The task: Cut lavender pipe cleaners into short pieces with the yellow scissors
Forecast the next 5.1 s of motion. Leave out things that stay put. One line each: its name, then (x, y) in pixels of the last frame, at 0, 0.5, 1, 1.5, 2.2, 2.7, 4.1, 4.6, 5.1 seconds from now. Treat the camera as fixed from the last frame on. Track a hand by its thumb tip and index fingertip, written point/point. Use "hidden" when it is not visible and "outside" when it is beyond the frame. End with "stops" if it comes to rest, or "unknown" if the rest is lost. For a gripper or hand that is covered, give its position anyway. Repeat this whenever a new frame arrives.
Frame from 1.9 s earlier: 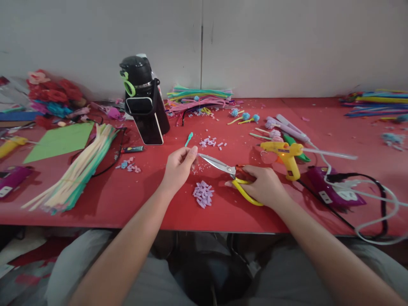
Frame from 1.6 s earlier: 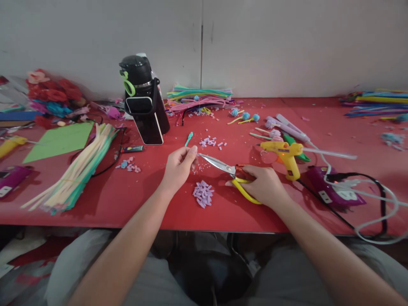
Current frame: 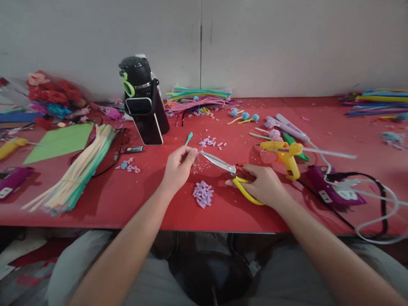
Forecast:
yellow-handled scissors: (233, 170) (232, 170) (232, 170) (236, 167) (253, 158) (251, 157) (234, 170) stops
short lavender pipe cleaner piece: (199, 152) (198, 152) (198, 154) (199, 160) (204, 147) hidden hidden hidden hidden
left hand: (197, 150)/(197, 160) (196, 149)/(195, 160) (196, 150)/(195, 160) (199, 158)/(197, 165) (204, 151)/(206, 152) (217, 148)/(217, 148) (194, 151)/(195, 161) (193, 156)/(193, 162) (196, 156)/(197, 162)
right hand: (226, 182)/(251, 182) (226, 182)/(250, 182) (227, 181)/(249, 182) (229, 178)/(255, 181) (242, 166)/(260, 172) (241, 166)/(259, 171) (230, 182)/(250, 181) (230, 183)/(245, 182) (229, 182)/(246, 182)

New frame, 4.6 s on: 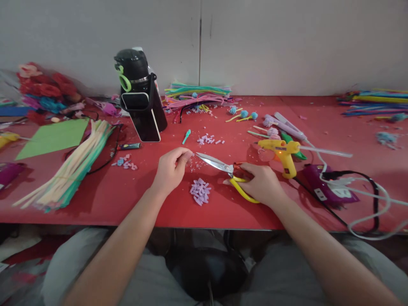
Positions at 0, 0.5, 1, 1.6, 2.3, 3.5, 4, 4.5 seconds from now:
left hand: (190, 153)/(191, 159) (193, 153)/(194, 159) (194, 153)/(194, 161) (193, 153)/(194, 160) (194, 153)/(194, 160) (194, 152)/(191, 166) stops

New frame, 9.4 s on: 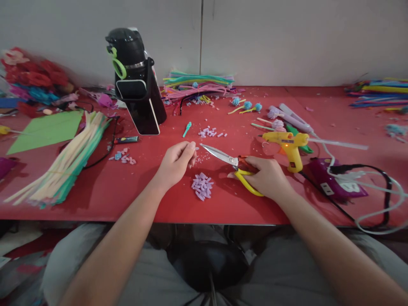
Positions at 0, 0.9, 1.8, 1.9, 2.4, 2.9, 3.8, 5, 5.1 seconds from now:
left hand: (196, 143)/(193, 160) (195, 142)/(194, 155) (195, 143)/(196, 155) (195, 143)/(196, 155) (195, 143)/(194, 158) (196, 143)/(195, 158) (196, 143)/(196, 156) (138, 145)/(115, 123) (138, 145)/(117, 124)

